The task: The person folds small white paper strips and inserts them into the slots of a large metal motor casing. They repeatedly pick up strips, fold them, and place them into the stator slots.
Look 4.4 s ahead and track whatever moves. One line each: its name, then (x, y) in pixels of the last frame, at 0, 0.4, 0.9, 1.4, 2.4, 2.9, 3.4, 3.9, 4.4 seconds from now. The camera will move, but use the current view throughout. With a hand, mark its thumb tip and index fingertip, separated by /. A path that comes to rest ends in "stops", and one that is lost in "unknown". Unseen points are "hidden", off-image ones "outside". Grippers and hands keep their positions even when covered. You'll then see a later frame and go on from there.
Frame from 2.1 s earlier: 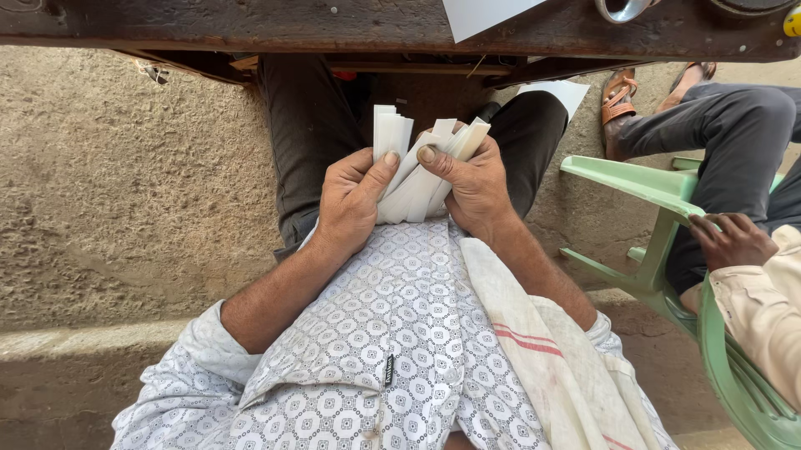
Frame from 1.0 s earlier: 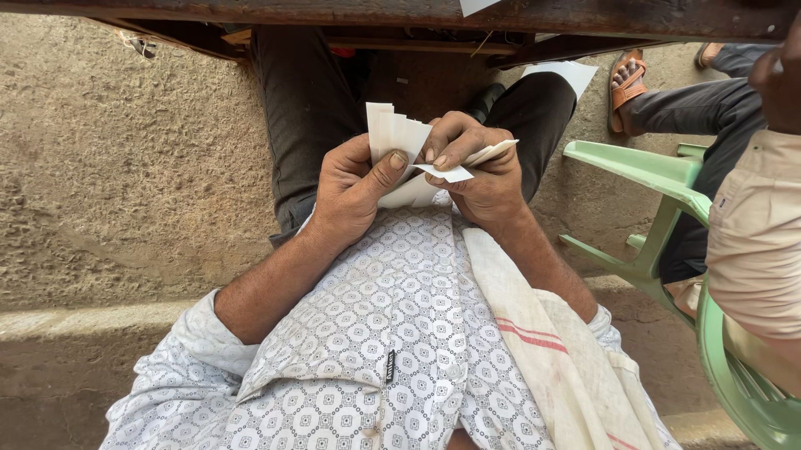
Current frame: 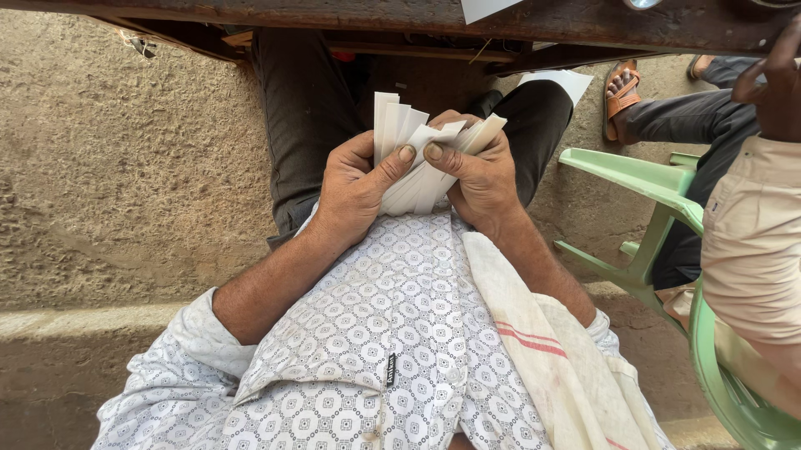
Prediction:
bundle of white paper strips: (419, 160) (423, 160) (423, 159) (423, 163) (425, 163) (418, 161) (412, 141) (369, 107) outside
left hand: (404, 154)/(414, 144) (401, 148)/(417, 144) (398, 147)/(418, 154) (399, 149)/(418, 157) (401, 149)/(420, 155) (401, 163)/(419, 157) (417, 165)/(430, 144) (396, 157)/(403, 161) outside
right hand: (434, 153)/(436, 137) (438, 144)/(438, 114) (438, 144)/(434, 117) (437, 141)/(438, 126) (441, 138)/(438, 126) (408, 141)/(414, 127) (394, 107)/(395, 111) (348, 133)/(355, 87) outside

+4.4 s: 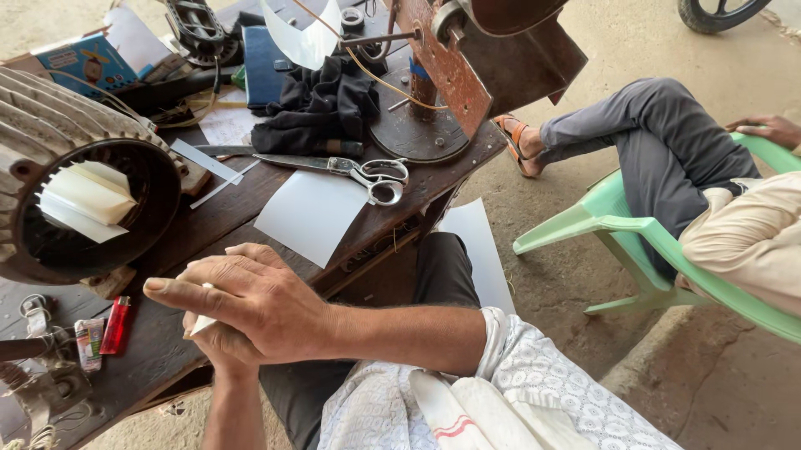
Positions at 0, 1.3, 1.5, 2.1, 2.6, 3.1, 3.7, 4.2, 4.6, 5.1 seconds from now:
bundle of white paper strips: (204, 319) (199, 293) (203, 285) (214, 290) (224, 288) (234, 286) (236, 288) (237, 324) (222, 338) (234, 307)
left hand: (192, 303)/(236, 280) (205, 275)/(227, 257) (242, 296)/(238, 298) (243, 295)/(235, 280) (237, 297)/(229, 281) (253, 294)/(238, 276) (255, 300)/(242, 283) (237, 341)/(230, 328) (213, 358)/(206, 341) (216, 327)/(202, 308)
right hand: (195, 340)/(176, 298) (207, 304)/(175, 304) (210, 301)/(181, 297) (220, 306)/(189, 299) (205, 311)/(186, 303) (218, 297)/(192, 284) (222, 301)/(200, 285) (252, 326)/(233, 313) (247, 337)/(236, 323) (257, 293)/(251, 285)

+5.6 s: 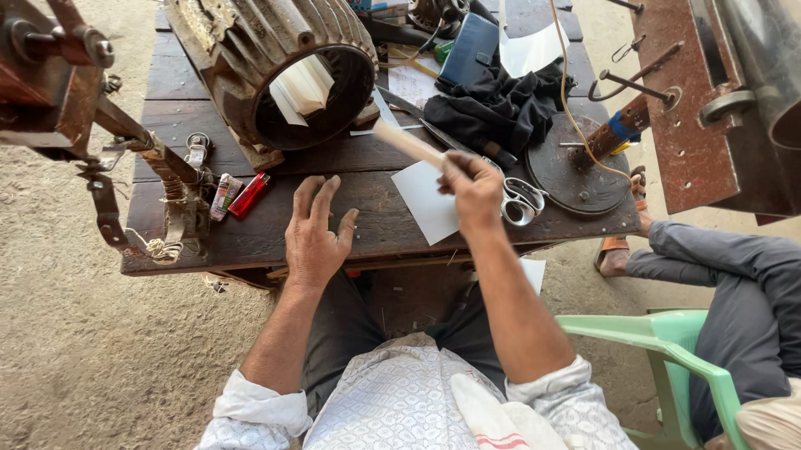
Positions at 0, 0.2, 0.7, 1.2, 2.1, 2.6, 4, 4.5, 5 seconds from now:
bundle of white paper strips: (413, 146) (449, 106) (466, 66) (466, 51) (407, 53) (404, 49) hidden hidden (401, 46)
left hand: (355, 213)/(335, 180) (356, 212)/(344, 196) (356, 213)/(348, 207) stops
right hand: (446, 163)/(443, 158) (474, 127)/(473, 122) (489, 89)/(488, 83) (492, 73)/(486, 68) (439, 54)/(434, 47) (434, 45)/(431, 37) (445, 114)/(449, 110) (484, 227)/(467, 200) (466, 93)/(480, 77)

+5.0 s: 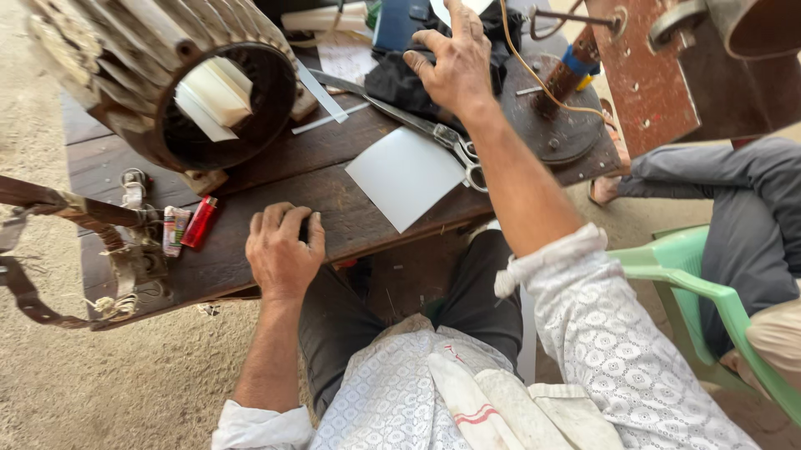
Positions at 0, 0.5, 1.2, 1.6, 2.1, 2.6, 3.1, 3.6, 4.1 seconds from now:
curled cream-white paper sheet: (451, 8) (435, 75) (415, 159) (417, 152) stops
small yellow tea cup: hidden hidden (586, 85) (586, 85) (590, 109) (595, 134) (600, 161) (517, 320) hidden
left hand: (314, 213)/(305, 213) (314, 214)/(305, 213) (350, 229)/(310, 183) (351, 230)/(323, 189) (353, 232)/(337, 201) (354, 232)/(339, 202) (355, 233)/(339, 203) (354, 233)/(340, 207) (354, 233)/(343, 211)
right hand: (405, 58)/(417, 37) (429, 66)/(435, 43) (470, 206)/(457, 199) (602, 97)/(627, 84) (585, 85)/(583, 34) (579, 76)/(600, 55) (585, 172)/(598, 158) (521, 373)/(496, 303) outside

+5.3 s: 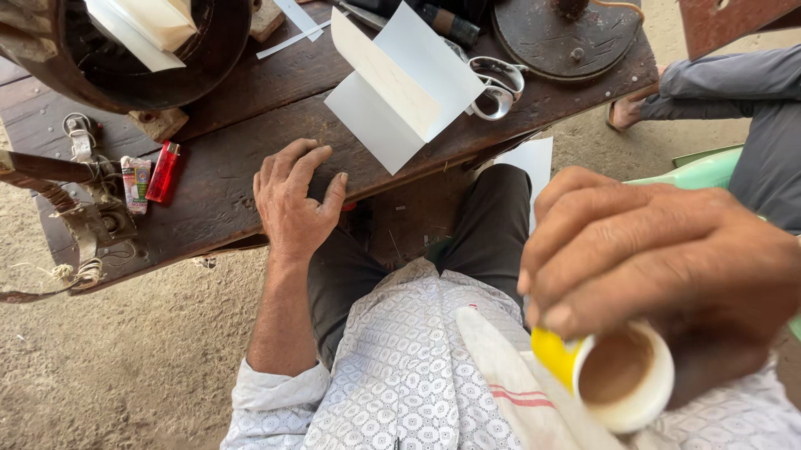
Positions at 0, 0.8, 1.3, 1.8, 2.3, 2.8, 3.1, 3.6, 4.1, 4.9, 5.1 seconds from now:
curled cream-white paper sheet: (408, 72) (408, 72) (408, 72) (408, 72) (408, 72) (395, 74) (490, 100) (597, 171) (557, 220) hidden hidden
flat white square paper sheet: (373, 127) (373, 127) (373, 127) (373, 127) (373, 127) (373, 127) (373, 127) (395, 102) (405, 102) (434, 194) (463, 220)
small yellow tea cup: (605, 368) (667, 62) (611, 47) (608, 41) stops
left hand: (341, 179)/(327, 155) (337, 180)/(322, 156) (339, 178)/(323, 155) (338, 179)/(323, 156) (338, 175)/(324, 151) (338, 178)/(322, 152) (360, 180)/(325, 135) (396, 140)/(369, 100) (412, 185)/(384, 107) (364, 203)/(372, 190) (409, 216)/(411, 199)
right hand: (585, 420)/(549, 321) (637, 74)/(661, 54) (589, 59)/(618, 58) (585, 59)/(624, 45) (451, 159)/(485, 113) (402, 134)/(416, 121) (492, 159)/(492, 146) (595, 208)/(597, 206) (553, 235)/(566, 236) (495, 238)/(507, 168) (514, 203)/(516, 190)

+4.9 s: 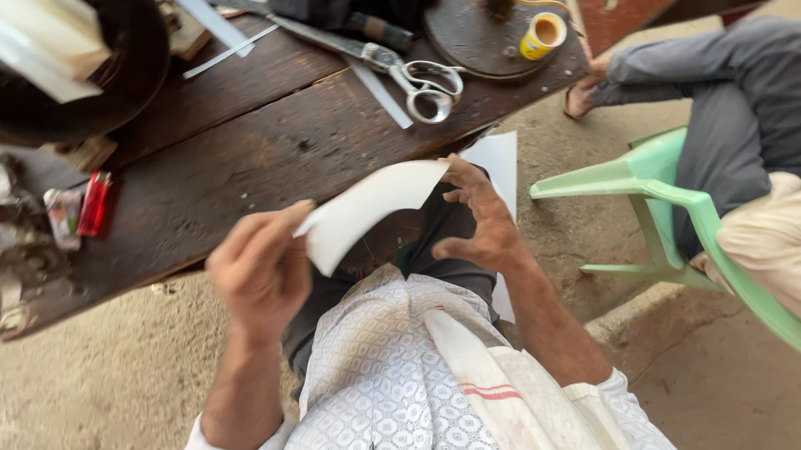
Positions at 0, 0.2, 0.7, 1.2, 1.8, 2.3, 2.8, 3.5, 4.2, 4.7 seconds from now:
flat white square paper sheet: (369, 206) (390, 235) (525, 207) hidden hidden hidden hidden hidden hidden hidden
thin white paper strip: (230, 51) (230, 51) (230, 51) (230, 51) (230, 51) (230, 51) (230, 51) (248, 48) (261, 64) (256, 41)
wider white paper strip: (217, 24) (217, 24) (217, 24) (217, 24) (217, 24) (217, 24) (217, 24) (217, 24) (265, 32) (257, 12)
left hand: (305, 219)/(310, 206) (356, 227)/(356, 210) (261, 214)/(251, 206) (164, 211)/(137, 197) (176, 197)/(112, 180) (177, 200)/(137, 184) (170, 208)/(138, 197) (167, 210)/(138, 203) stops
right hand: (443, 242)/(450, 172) (466, 203)/(467, 190) (559, 209)/(563, 206) (529, 222)/(540, 223) (304, 138)/(306, 117) (261, 104)/(274, 90) (310, 32)/outside (265, 64)/(276, 40) (295, 94)/(306, 53) (275, 64)/(298, 23)

